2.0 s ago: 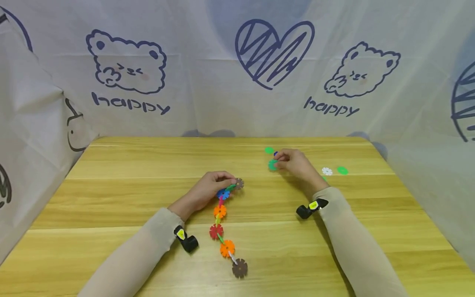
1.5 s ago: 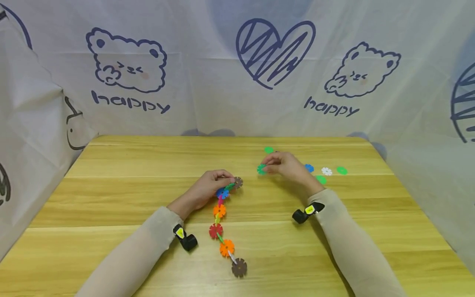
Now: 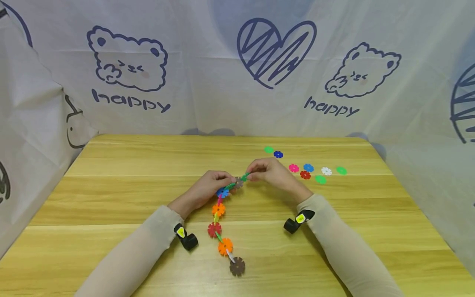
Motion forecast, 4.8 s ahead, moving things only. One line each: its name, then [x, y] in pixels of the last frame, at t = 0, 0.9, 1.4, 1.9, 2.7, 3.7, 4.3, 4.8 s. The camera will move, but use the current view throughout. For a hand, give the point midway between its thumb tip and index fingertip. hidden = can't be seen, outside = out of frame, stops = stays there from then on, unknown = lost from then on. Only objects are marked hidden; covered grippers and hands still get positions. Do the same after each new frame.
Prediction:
right hand: [245, 174] [243, 173] [242, 173] [245, 168] [265, 151] stops

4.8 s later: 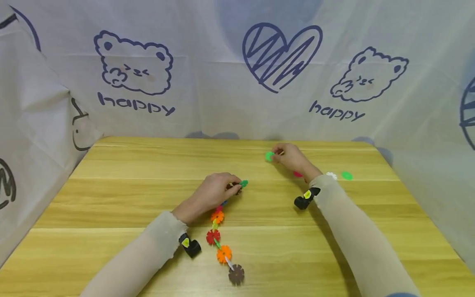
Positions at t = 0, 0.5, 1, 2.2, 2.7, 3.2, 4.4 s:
chain of colorful snowflake discs: [217, 217] [217, 216] [218, 216] [217, 216] [221, 220] [221, 220] [231, 239]
dark green snowflake disc: [244, 183] [244, 183] [244, 182] [245, 183] [244, 183] [246, 186] [239, 194]
light green snowflake disc: [270, 156] [262, 163] [256, 170] [252, 179] [251, 180] [251, 183] [244, 186]
right hand: [267, 156] [261, 162] [256, 167] [250, 175] [249, 176] [251, 178] [245, 179]

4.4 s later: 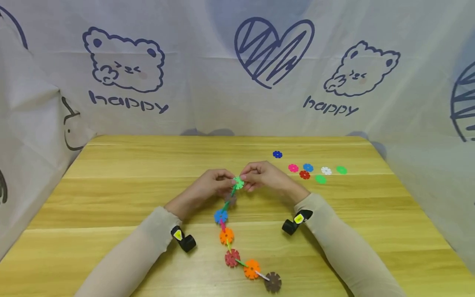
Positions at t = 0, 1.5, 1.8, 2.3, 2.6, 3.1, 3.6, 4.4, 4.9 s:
chain of colorful snowflake discs: [227, 236] [237, 236] [241, 233] [250, 228] [254, 225] [259, 226] stops
dark green snowflake disc: [234, 191] [221, 195] [217, 196] [218, 200] [220, 200] [223, 203] stops
light green snowflake disc: [238, 183] [219, 186] [214, 187] [213, 191] [214, 193] [218, 195] stops
dark blue snowflake disc: [278, 154] [276, 154] [277, 154] [277, 156] [278, 157] [276, 154] [270, 158] [250, 173] [237, 184]
left hand: [235, 180] [217, 183] [212, 184] [211, 189] [212, 190] [215, 192] stops
right hand: [240, 176] [275, 154] [275, 154] [275, 156] [275, 157] [274, 156] [268, 159] [249, 171] [237, 183]

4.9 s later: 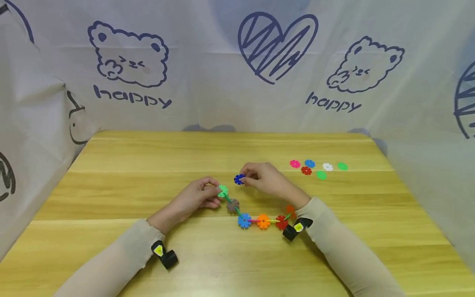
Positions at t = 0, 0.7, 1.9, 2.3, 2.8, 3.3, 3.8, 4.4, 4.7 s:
dark blue snowflake disc: [240, 179] [234, 189] [229, 191] [230, 189] [230, 192] stops
left hand: [220, 187] [220, 186] [219, 189] [220, 183] [229, 185] [230, 189] [227, 188] stops
right hand: [239, 178] [235, 188] [231, 192] [232, 189] [233, 190] [236, 188] [257, 167] [288, 155] [291, 158]

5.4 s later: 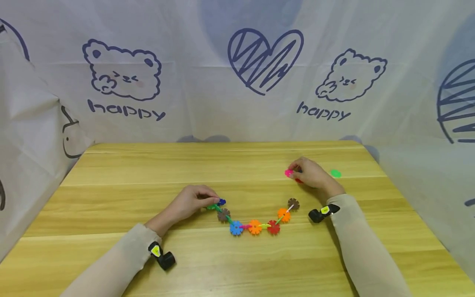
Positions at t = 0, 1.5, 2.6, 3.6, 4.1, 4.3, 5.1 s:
pink snowflake disc: [289, 172] [259, 179] [236, 195] [234, 197] stops
left hand: [219, 198] [220, 196] [222, 196] [223, 196] [224, 196] [224, 191] [233, 191]
right hand: [286, 171] [258, 176] [237, 190] stops

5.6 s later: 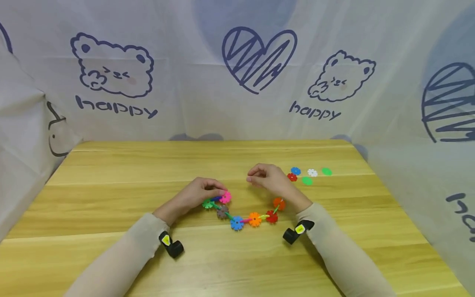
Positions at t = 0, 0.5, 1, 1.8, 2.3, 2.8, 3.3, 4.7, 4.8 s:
red snowflake disc: [292, 177] [292, 177] [292, 177] [293, 177] [291, 176] [279, 174] [259, 181] [235, 193] [234, 193]
right hand: [246, 177] [271, 172] [286, 171] [288, 175] [286, 174] [276, 172] [258, 178] [235, 189] [235, 189]

